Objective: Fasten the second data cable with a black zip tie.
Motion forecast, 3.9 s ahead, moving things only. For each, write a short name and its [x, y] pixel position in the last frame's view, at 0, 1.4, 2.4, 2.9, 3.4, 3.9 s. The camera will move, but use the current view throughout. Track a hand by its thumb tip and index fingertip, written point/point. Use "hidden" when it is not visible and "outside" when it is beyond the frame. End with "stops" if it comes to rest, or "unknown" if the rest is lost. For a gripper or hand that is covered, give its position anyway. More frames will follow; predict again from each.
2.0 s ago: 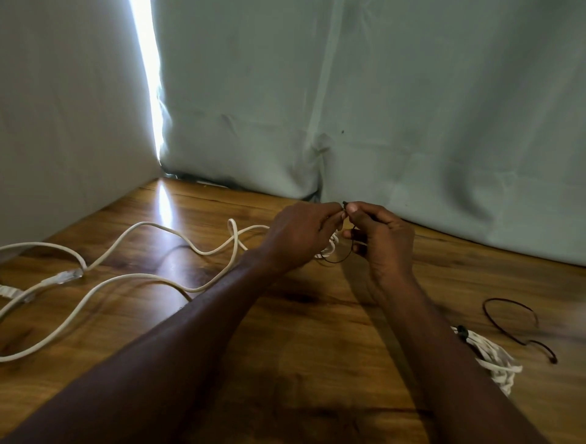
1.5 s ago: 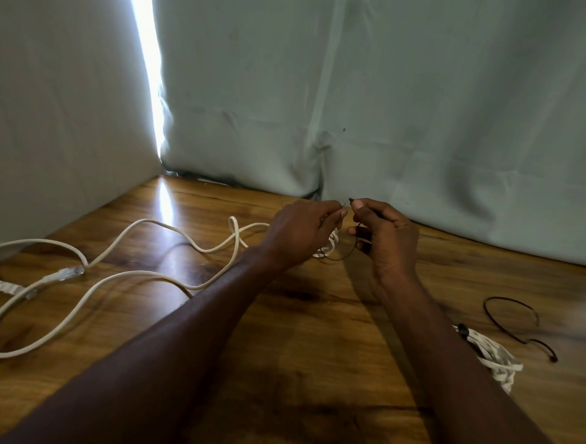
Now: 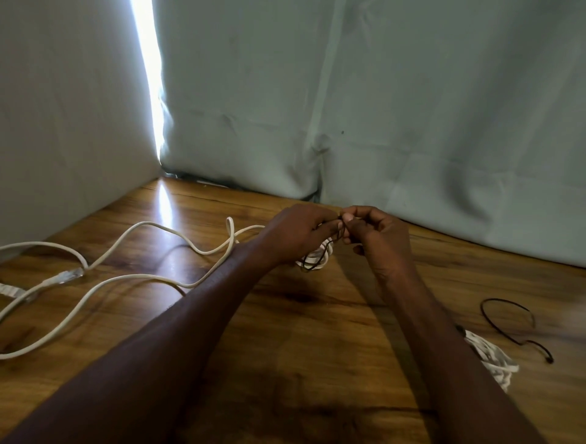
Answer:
small coiled white data cable: [315, 254] [309, 232] [329, 224] [324, 229] [322, 225] [322, 222]
black zip tie: [322, 247] [329, 234] [348, 217] [332, 222] [328, 219] [332, 205]
left hand: [337, 221]/[332, 235] [301, 189]/[311, 203] [331, 197]/[324, 216] [331, 206]/[327, 210] [315, 203]/[320, 200] [322, 194]/[321, 201]
right hand: [348, 219]/[345, 216] [358, 230]/[362, 229] [348, 217]/[358, 220] [333, 222]/[332, 221] [326, 244]/[321, 222] [339, 212]/[330, 206]

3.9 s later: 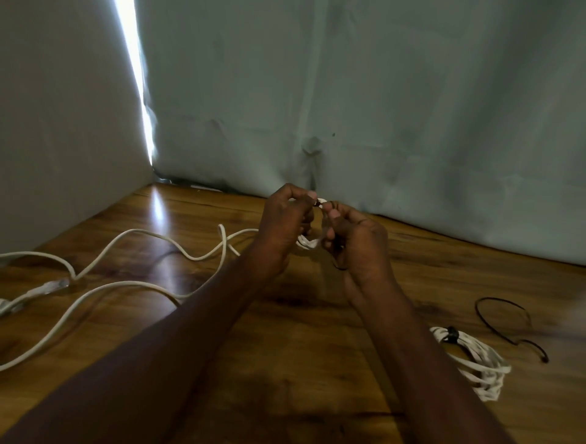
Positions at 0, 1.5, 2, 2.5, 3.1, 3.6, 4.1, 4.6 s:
small coiled white data cable: [313, 224] [347, 250] [320, 242] [310, 252] [327, 260] [341, 254] [315, 251] [312, 254]
black zip tie: [321, 207] [351, 227] [319, 226] [313, 246] [348, 227] [352, 236] [319, 232] [317, 233]
left hand: [312, 197]/[311, 203] [351, 234]/[353, 226] [322, 227]/[321, 229] [316, 228]/[322, 229] [334, 229]/[337, 240] [347, 241]/[353, 230] [312, 227]/[312, 237] [316, 233]/[316, 236]
right hand: [329, 214]/[320, 208] [353, 233]/[348, 233] [326, 229]/[323, 221] [322, 234]/[314, 224] [344, 218]/[342, 218] [344, 225]/[344, 228] [331, 235]/[321, 231] [336, 237]/[324, 236]

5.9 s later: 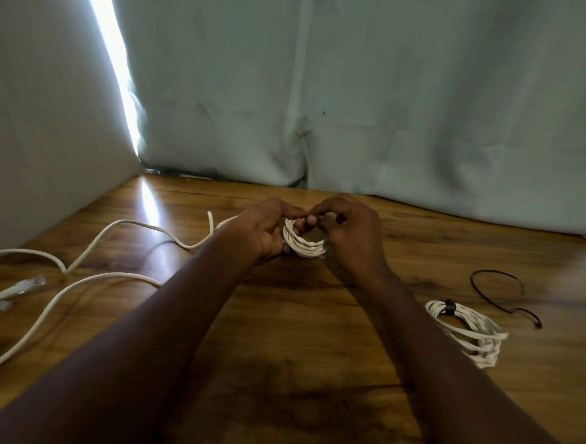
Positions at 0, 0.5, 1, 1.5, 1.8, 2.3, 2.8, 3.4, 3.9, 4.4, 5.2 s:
small coiled white data cable: [304, 238] [331, 231] [337, 233] [327, 229] [327, 228] [329, 229] [325, 222] stops
black zip tie: [307, 220] [340, 208] [342, 210] [331, 207] [331, 206] [334, 206] [337, 205] [335, 210] [339, 209] [338, 211] [333, 206]
left hand: [305, 220]/[311, 220] [329, 212]/[328, 209] [334, 216]/[332, 208] [325, 211]/[324, 208] [325, 211]/[324, 208] [325, 212]/[323, 207] [329, 212]/[330, 204] [327, 216]/[326, 204] [329, 216]/[328, 205] [327, 216]/[327, 205] [330, 211]/[327, 199]
right hand: [316, 216]/[309, 215] [346, 202]/[343, 202] [353, 197]/[359, 195] [346, 204]/[346, 204] [346, 205]/[349, 207] [349, 195]/[355, 190] [347, 205]/[345, 202] [342, 207]/[339, 206] [347, 203]/[344, 199] [346, 211]/[346, 191] [334, 208]/[330, 196]

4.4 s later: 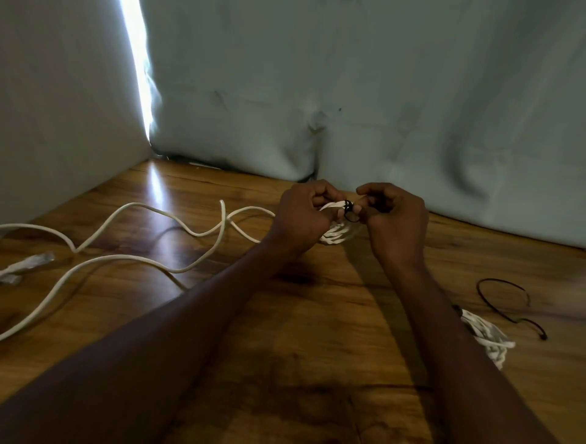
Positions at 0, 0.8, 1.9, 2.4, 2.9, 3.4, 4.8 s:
small coiled white data cable: [335, 224] [334, 222] [347, 220] [341, 223] [350, 218] [329, 210] [518, 320]
black zip tie: [350, 209] [345, 203] [353, 197] [347, 200] [341, 195] [334, 190] outside
left hand: [338, 214]/[338, 202] [341, 209]/[339, 196] [329, 188]/[350, 198] [342, 205]/[345, 202] [345, 203]/[347, 190] [333, 202]/[321, 198] [538, 338]/[518, 298]
right hand: [358, 210]/[359, 190] [346, 206]/[343, 194] [369, 199]/[362, 198] [358, 199]/[352, 193] [362, 196]/[355, 193] [351, 199]/[344, 189] outside

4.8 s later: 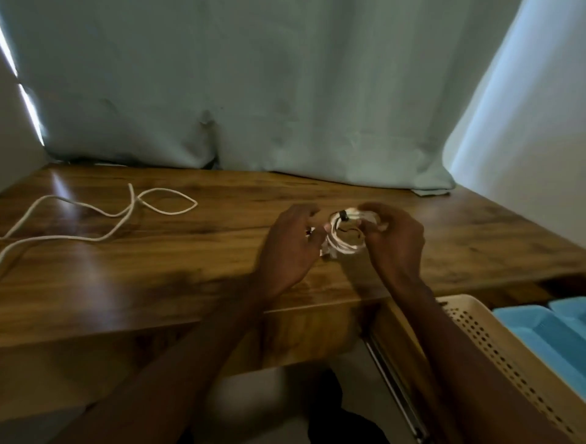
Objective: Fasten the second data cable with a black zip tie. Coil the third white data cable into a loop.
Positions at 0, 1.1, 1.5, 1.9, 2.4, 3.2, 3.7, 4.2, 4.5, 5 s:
small coiled white data cable: [350, 231] [348, 221] [359, 256] [359, 256] [359, 256] [359, 256] [359, 256] [359, 256] hidden hidden
black zip tie: [343, 215] [340, 236] [339, 243] hidden hidden hidden hidden hidden hidden hidden
long white data cable: [101, 215] [101, 215] [101, 215] [84, 210] [186, 172] [193, 171] [178, 177] [172, 178] [177, 176] [183, 168]
left hand: [325, 223]/[320, 207] [306, 251]/[314, 222] [100, 238]/[93, 214] [102, 225]/[82, 210] [169, 161]/[158, 187] [116, 125]/[131, 132] [160, 158]/[173, 177] [171, 167]/[172, 181] [174, 158]/[167, 170] [165, 154]/[173, 158]
right hand: [360, 220]/[362, 205] [343, 212]/[340, 214] [159, 221]/[136, 192] [154, 208]/[141, 197] [175, 182]/[187, 181] [203, 185]/[206, 189] [145, 193]/[156, 202] [177, 163]/[174, 159] [193, 155]/[185, 162] [203, 153]/[202, 180]

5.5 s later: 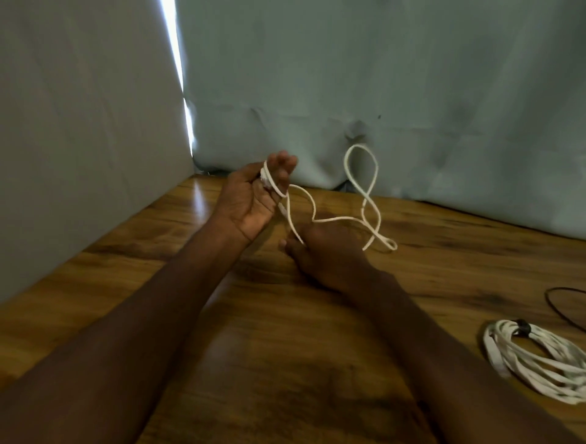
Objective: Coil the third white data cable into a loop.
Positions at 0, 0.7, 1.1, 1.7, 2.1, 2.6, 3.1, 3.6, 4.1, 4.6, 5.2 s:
long white data cable: [311, 207] [311, 215] [315, 208] [317, 212] [300, 234] [317, 253] [315, 212] [297, 223] [336, 211] [302, 177] [279, 194]
left hand: [275, 165]/[285, 159] [319, 195]/[322, 228] [310, 182]/[313, 194] [291, 158]/[289, 166] [271, 159]/[281, 168] [308, 173]/[304, 193] [292, 189]/[286, 216] [293, 202]/[287, 218] [318, 180]/[304, 212] [295, 162]/[291, 184] [252, 164]/[240, 170]
right hand: [282, 238]/[294, 238] [330, 190]/[339, 195] [347, 182]/[339, 224] [339, 185]/[338, 190] [295, 235]/[288, 231] [291, 232]/[276, 220] [392, 165]/[325, 182] [299, 225]/[300, 179] [371, 176]/[367, 185] [321, 211]/[318, 179] [356, 210]/[350, 195]

